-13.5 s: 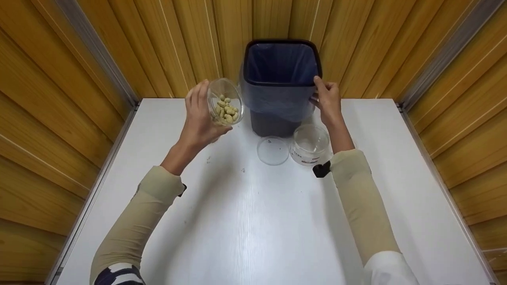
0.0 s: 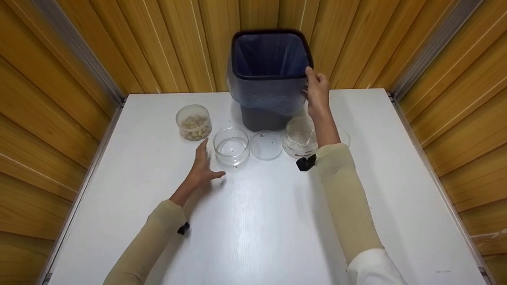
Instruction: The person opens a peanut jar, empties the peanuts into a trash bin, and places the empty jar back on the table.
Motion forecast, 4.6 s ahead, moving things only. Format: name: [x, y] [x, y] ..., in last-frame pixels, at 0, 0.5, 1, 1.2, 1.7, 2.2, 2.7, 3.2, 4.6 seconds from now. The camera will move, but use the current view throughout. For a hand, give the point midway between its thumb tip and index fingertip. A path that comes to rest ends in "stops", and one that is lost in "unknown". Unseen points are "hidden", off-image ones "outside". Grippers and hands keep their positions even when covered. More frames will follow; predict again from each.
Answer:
clear plastic jar: [194, 124] [194, 124] [194, 124] [194, 124] [194, 124] [194, 124] [193, 125] [196, 130] [215, 135]
round translucent jar lid: [193, 116] [193, 116] [193, 116] [193, 116] [193, 116] [193, 116] [191, 118] [196, 123] [217, 130]

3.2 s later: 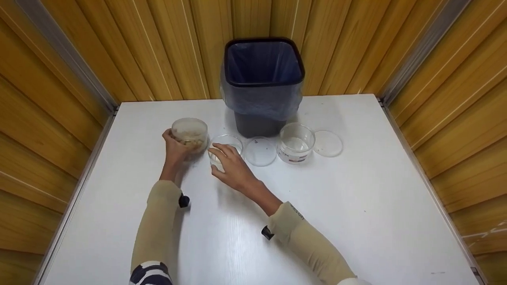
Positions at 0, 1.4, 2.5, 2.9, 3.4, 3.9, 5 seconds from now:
clear plastic jar: [189, 137] [209, 141] [238, 149] [245, 149] [251, 150] [249, 149] [250, 154]
round translucent jar lid: [189, 130] [211, 137] [246, 147] [254, 148] [262, 147] [259, 148] [260, 152]
left hand: [188, 137] [211, 144] [247, 153] [254, 155] [261, 154] [258, 152] [259, 159]
right hand: [214, 159] [228, 143] [245, 145] [251, 146] [256, 148] [253, 149] [255, 145]

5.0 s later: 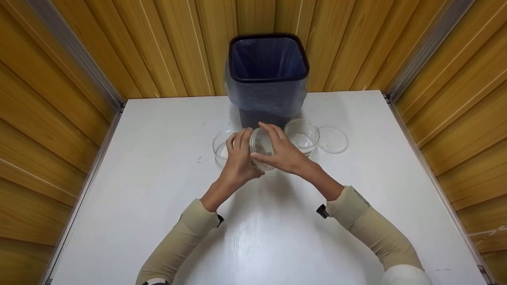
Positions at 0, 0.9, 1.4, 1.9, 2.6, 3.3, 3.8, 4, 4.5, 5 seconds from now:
clear plastic jar: [254, 150] [254, 156] [243, 153] [221, 149] [194, 148] [178, 150] [175, 151] [175, 153] [175, 154] [172, 155]
round translucent jar lid: [264, 148] [265, 154] [266, 153] [262, 155] [240, 175] [213, 180] [200, 177] [200, 172] [200, 161] [200, 151]
left hand: [263, 155] [265, 157] [248, 158] [225, 155] [197, 155] [180, 156] [177, 157] [177, 158] stops
right hand: [259, 141] [262, 159] [263, 157] [259, 158] [238, 177] [215, 186] [203, 179] [200, 174] [199, 162] [202, 157]

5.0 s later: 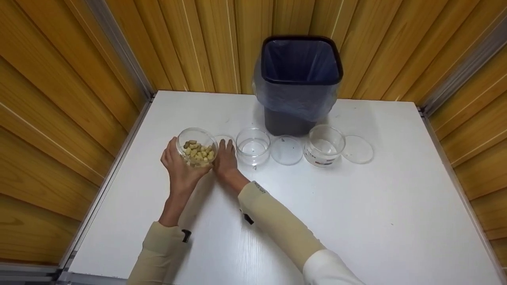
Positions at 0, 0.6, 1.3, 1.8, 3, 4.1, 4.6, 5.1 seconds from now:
clear plastic jar: [196, 148] [197, 147] [214, 146] [230, 143] [240, 142] [242, 145] [239, 141] [238, 128]
left hand: [199, 154] [200, 153] [216, 152] [232, 149] [240, 148] [244, 151] [239, 147] [239, 136]
right hand: [223, 153] [221, 159] [257, 153] [303, 133] [348, 84] [344, 81] stops

